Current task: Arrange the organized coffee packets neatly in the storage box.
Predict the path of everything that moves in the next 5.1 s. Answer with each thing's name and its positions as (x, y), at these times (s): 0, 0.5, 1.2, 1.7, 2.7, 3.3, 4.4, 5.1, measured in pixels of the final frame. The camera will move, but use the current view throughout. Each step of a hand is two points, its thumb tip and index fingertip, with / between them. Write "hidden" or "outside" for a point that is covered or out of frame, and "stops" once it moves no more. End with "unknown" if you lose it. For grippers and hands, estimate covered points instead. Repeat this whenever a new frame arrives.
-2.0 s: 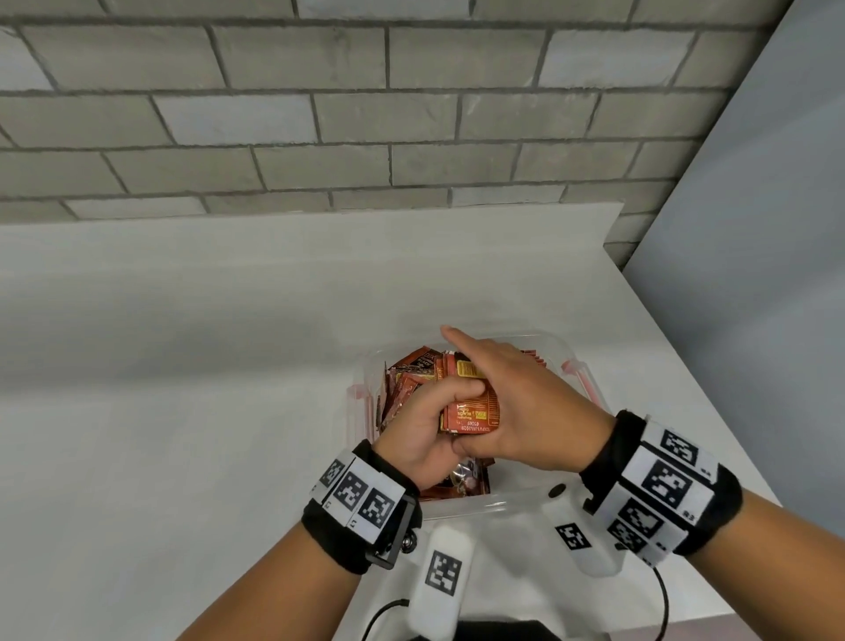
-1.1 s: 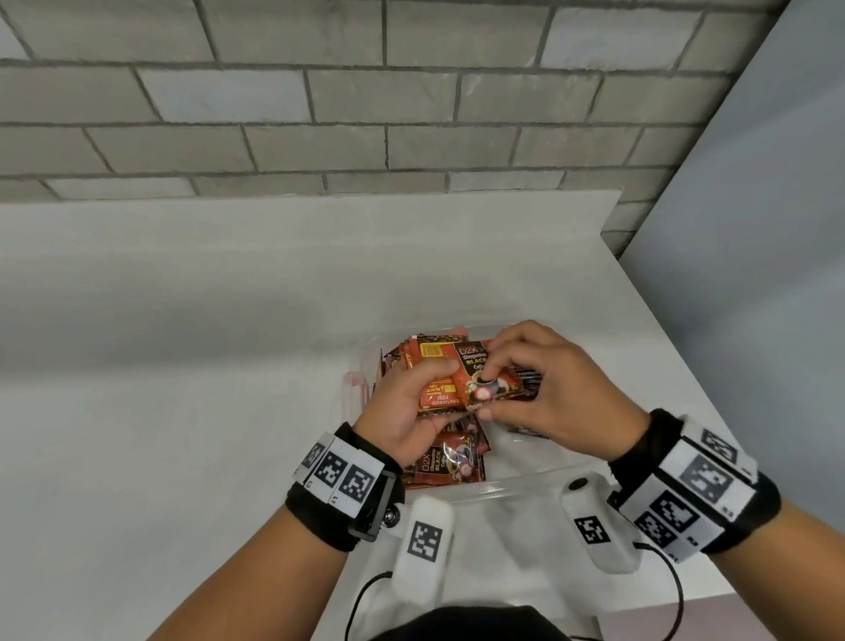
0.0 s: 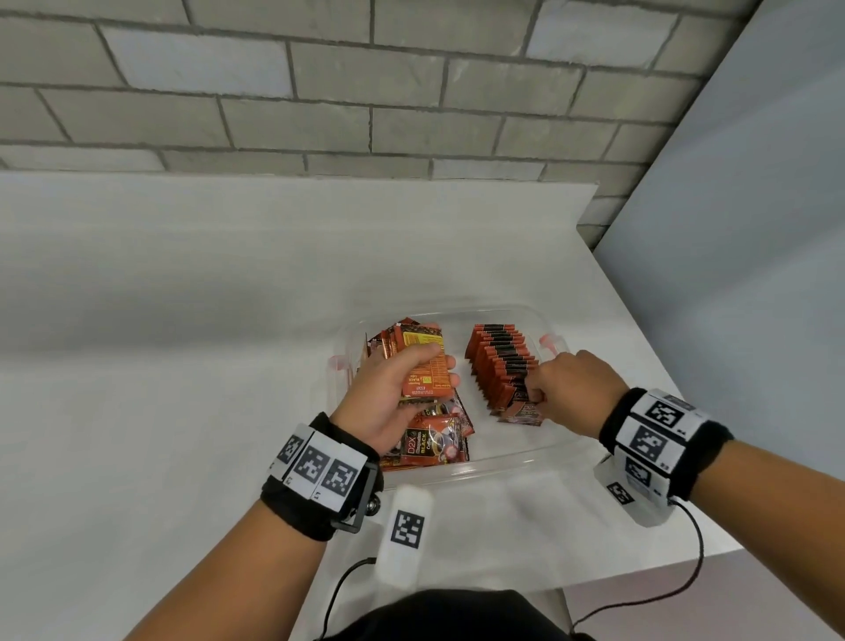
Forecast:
stack of orange coffee packets: (422, 365) (423, 368) (434, 375) (423, 372) (427, 369) (426, 374) stops
orange coffee packet: hidden hidden (459, 370) (458, 353) (520, 407) (520, 409) (527, 412) (527, 412)
left hand: (438, 345)/(445, 346) (443, 352)/(448, 347) (467, 369)/(463, 348) (447, 338)/(457, 340) (450, 356)/(451, 345) (447, 358)/(446, 344) (467, 368)/(473, 347) (467, 375)/(465, 334)
right hand: (543, 388)/(534, 400) (534, 387)/(530, 389) (466, 367)/(463, 312) (470, 381)/(480, 367) (540, 405)/(536, 405) (536, 394)/(539, 393) (474, 369)/(462, 336) (475, 357)/(462, 321)

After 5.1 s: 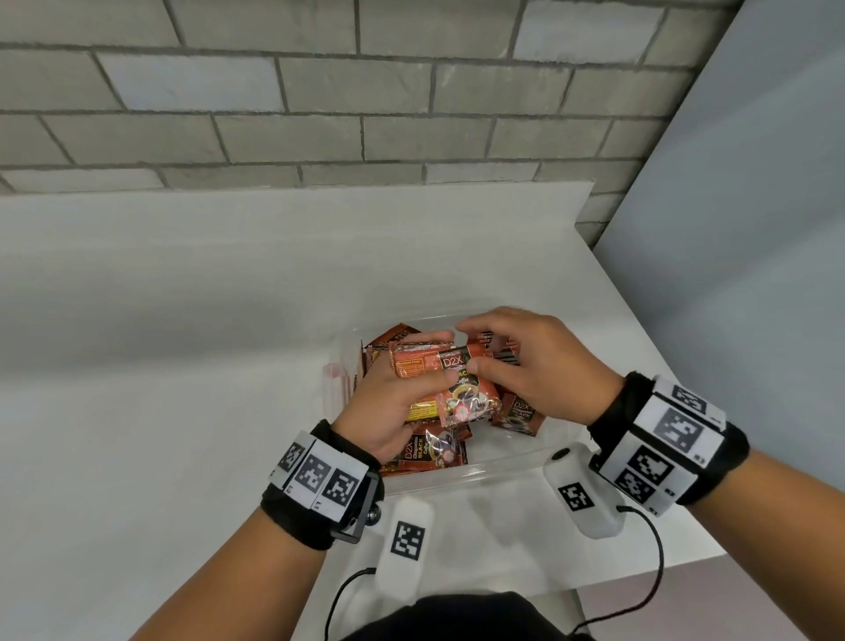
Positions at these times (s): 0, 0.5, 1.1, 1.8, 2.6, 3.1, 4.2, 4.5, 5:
stack of orange coffee packets: (421, 381) (419, 379) (417, 386) (429, 389) (420, 369) (424, 382) (412, 365) (418, 375) (396, 372)
orange coffee packet: (466, 385) (522, 414) (513, 414) (521, 421) (521, 421) (521, 421) (521, 421) (521, 421) hidden
orange coffee packet: hidden hidden hidden hidden (461, 370) (474, 387) (468, 355) (467, 350) (520, 415)
left hand: (457, 379)/(455, 338) (446, 364)/(444, 335) (443, 369)/(443, 339) (438, 371)/(450, 348) (444, 359)/(454, 342) (461, 371)/(466, 346) (439, 373)/(439, 334) (449, 376)/(453, 349) (406, 342)/(414, 332)
right hand: (465, 361)/(451, 325) (544, 408)/(537, 411) (535, 394)/(537, 401) (514, 380)/(527, 374) (468, 412)/(470, 389) (475, 361)/(471, 354) (480, 370)/(481, 350) (484, 356)/(475, 341) (537, 404)/(539, 406)

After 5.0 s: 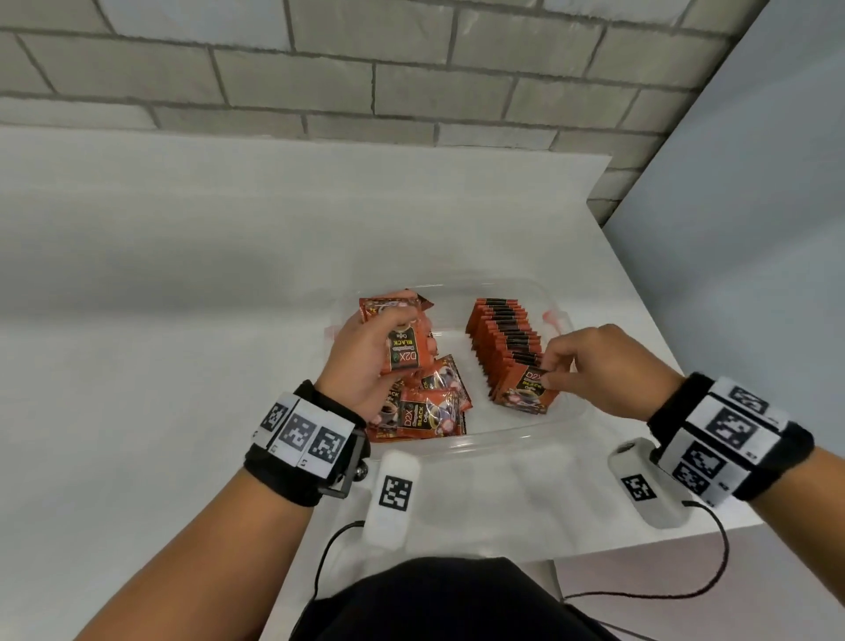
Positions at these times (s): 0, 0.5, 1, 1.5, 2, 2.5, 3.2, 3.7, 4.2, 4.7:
stack of orange coffee packets: (401, 337) (400, 337) (404, 337) (432, 343) (445, 354) (446, 341) (431, 342) (429, 342) (429, 346) (439, 352)
orange coffee packet: (403, 341) (402, 341) (405, 339) (450, 339) (495, 342) (493, 330) (527, 385) (520, 396) stops
left hand: (414, 307)/(423, 297) (412, 303)/(423, 297) (415, 304)/(424, 295) (450, 323)/(452, 307) (480, 321)/(485, 321) (476, 340)/(483, 315) (445, 303)/(450, 302) (442, 309)/(450, 308) (442, 312)/(448, 310) (446, 328)/(455, 323)
right hand: (542, 378)/(544, 381) (537, 386)/(545, 386) (538, 382)/(549, 388) (522, 336)/(530, 338) (505, 325)/(503, 309) (512, 335)/(509, 311) (538, 368)/(530, 370) (541, 387)/(548, 393) (545, 378)/(554, 389) (536, 396)/(551, 380)

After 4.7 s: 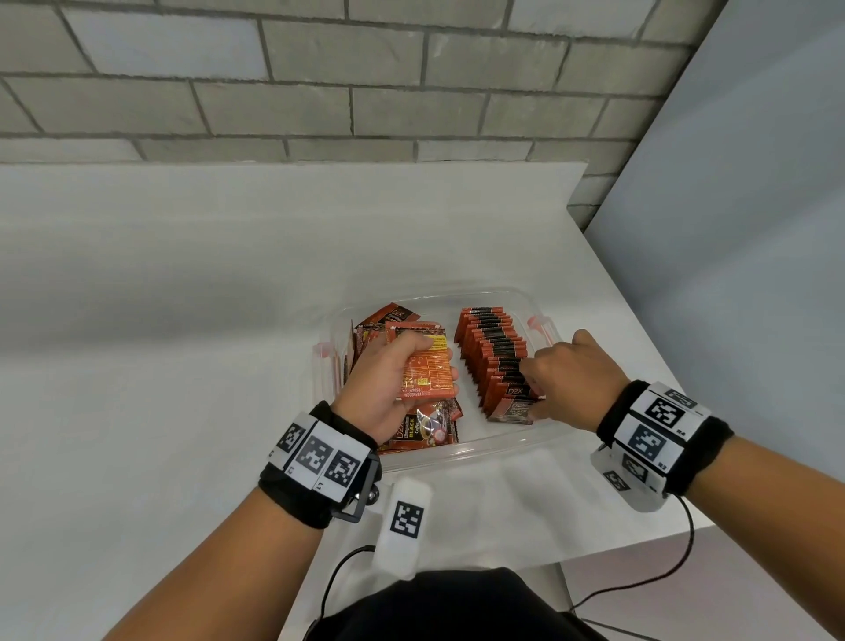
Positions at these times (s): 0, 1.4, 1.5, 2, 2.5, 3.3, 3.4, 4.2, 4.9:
orange coffee packet: hidden (463, 357) (474, 363) (514, 407) (513, 409) (513, 411) (519, 411) (519, 411) hidden
orange coffee packet: hidden hidden hidden hidden hidden (427, 369) (440, 367) (488, 332) (522, 393)
left hand: (430, 339)/(439, 334) (451, 353)/(456, 339) (461, 359)/(465, 343) (438, 324)/(443, 322) (433, 330)/(438, 327) (437, 355)/(440, 340) (452, 360)/(454, 342) (476, 338)/(463, 302) (487, 326)/(494, 345)
right hand: (524, 401)/(538, 384) (496, 342)/(486, 321) (488, 337)/(479, 308) (530, 400)/(522, 397) (537, 391)/(549, 401) (519, 399)/(532, 385) (511, 377)/(517, 366) (517, 347)/(529, 315) (547, 368)/(507, 352)

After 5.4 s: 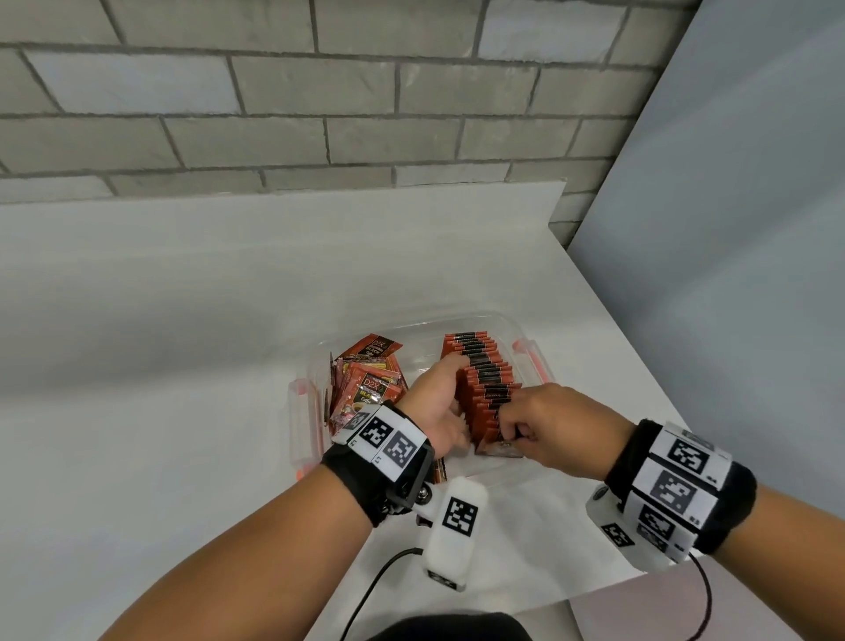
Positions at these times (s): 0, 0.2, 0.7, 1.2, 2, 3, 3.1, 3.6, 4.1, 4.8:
left hand: (474, 363)/(488, 384) (480, 366)/(497, 385) (479, 368)/(493, 391) (485, 372)/(498, 390) (480, 372)/(494, 398) (471, 345)/(499, 363) (466, 344)/(496, 363) (460, 340)/(487, 356) (462, 337)/(484, 353) (471, 365)/(490, 396)
right hand: (517, 434)/(510, 443) (521, 423)/(516, 432) (515, 445)/(506, 409) (508, 423)/(498, 403) (505, 412)/(500, 415) (487, 396)/(482, 390) (489, 391)/(481, 386) (485, 389)/(477, 388) (482, 365)/(478, 366) (516, 448)/(511, 433)

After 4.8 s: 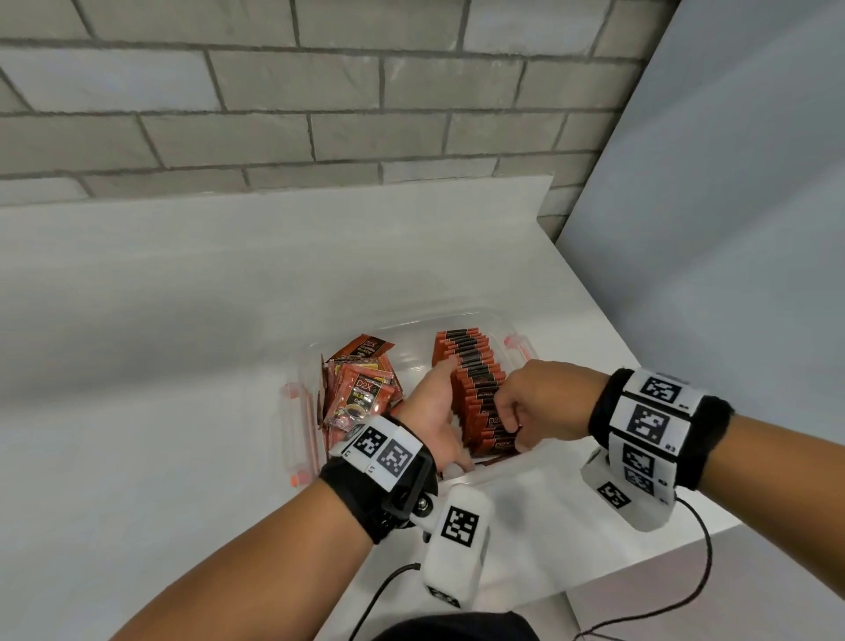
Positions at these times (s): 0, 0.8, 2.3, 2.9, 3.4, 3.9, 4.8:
row of upright coffee packets: (477, 391) (477, 390) (471, 393) (457, 387) stops
bunch of loose coffee packets: hidden hidden hidden (393, 450) (383, 450) (389, 439) (376, 343)
left hand: (464, 363)/(484, 393) (468, 362)/(489, 378) (453, 356)/(473, 377) (291, 382)/(288, 377) (288, 398)/(285, 383) (289, 398)/(286, 383) (385, 326)/(414, 322)
right hand: (511, 444)/(506, 430) (507, 428)/(506, 417) (488, 426)/(488, 415) (400, 432)/(427, 430) (377, 454)/(383, 402) (391, 435)/(385, 418) (378, 328)/(369, 313)

